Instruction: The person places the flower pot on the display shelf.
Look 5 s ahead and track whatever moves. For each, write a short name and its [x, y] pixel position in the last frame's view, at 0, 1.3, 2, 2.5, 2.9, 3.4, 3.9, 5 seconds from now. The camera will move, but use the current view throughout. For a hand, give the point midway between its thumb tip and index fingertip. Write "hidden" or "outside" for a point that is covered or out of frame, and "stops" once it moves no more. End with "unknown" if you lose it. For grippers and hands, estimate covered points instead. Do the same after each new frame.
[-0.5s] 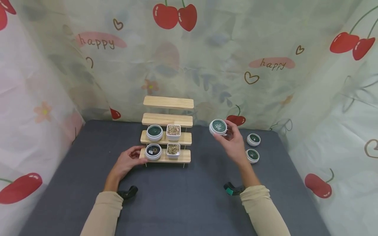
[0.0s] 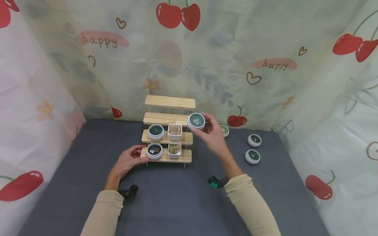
round white flower pot with teal top: [196, 121] [157, 111] stops
right hand: [196, 122] [160, 112] [158, 113] [159, 113] [160, 114] [170, 112] [194, 117] [254, 139]

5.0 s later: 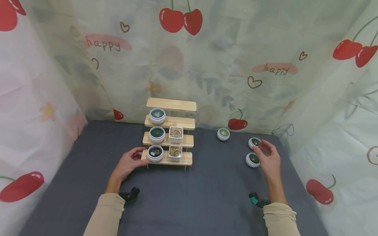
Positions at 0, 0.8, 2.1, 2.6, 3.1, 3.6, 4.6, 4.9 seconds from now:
round white flower pot with dark green top: [252, 160] [252, 160] [253, 160] [251, 155] [236, 143] [217, 130] [187, 116] [181, 116]
right hand: [255, 142] [256, 156] [252, 158] [249, 153] [235, 142] [216, 130] [188, 116] [183, 117]

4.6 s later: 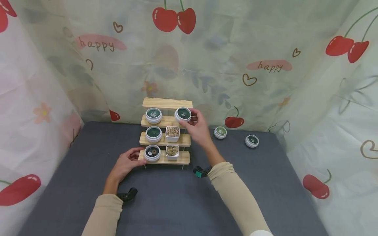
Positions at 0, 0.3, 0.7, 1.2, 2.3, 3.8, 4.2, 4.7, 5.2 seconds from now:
round white flower pot with dark green top: [183, 115] [177, 115] [176, 116] stops
right hand: [184, 115] [179, 116] [177, 117] [177, 117] [186, 118] [220, 129] [219, 131] [218, 133] [216, 134]

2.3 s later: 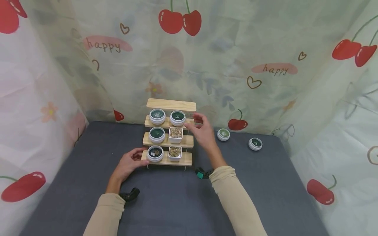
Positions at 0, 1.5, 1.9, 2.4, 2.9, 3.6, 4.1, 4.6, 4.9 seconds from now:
round white flower pot with light green top: [223, 134] [223, 134] [224, 134] [222, 136] [220, 137] [222, 131] [215, 120] [204, 106] [191, 101]
right hand: [190, 119] [223, 131] [222, 133] [221, 135] [219, 136] [220, 131] [214, 120] [203, 106] [191, 101]

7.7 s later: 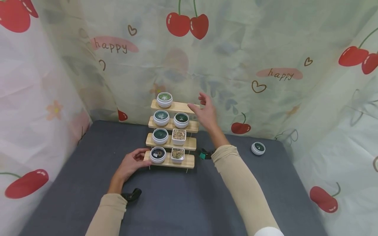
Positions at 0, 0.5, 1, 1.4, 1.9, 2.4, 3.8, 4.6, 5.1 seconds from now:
round white flower pot with dark green top: [258, 148] [258, 148] [258, 148] [258, 148] [259, 148] [259, 148] [255, 145] [235, 122] [220, 105]
right hand: [195, 99] [218, 115] [240, 129] [252, 139] [257, 146] [255, 148] [251, 144] [232, 121] [218, 105]

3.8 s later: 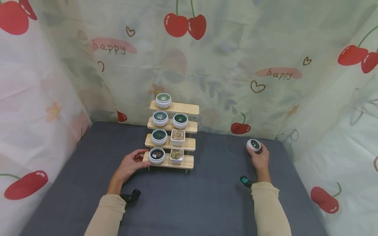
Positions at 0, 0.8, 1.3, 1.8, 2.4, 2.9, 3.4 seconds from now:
round white flower pot with dark green top: [254, 146] [233, 122] [218, 105] [201, 97] [186, 97] [184, 100] [183, 101]
right hand: [251, 144] [232, 121] [217, 105] [201, 99] [186, 98] [185, 101] [184, 102]

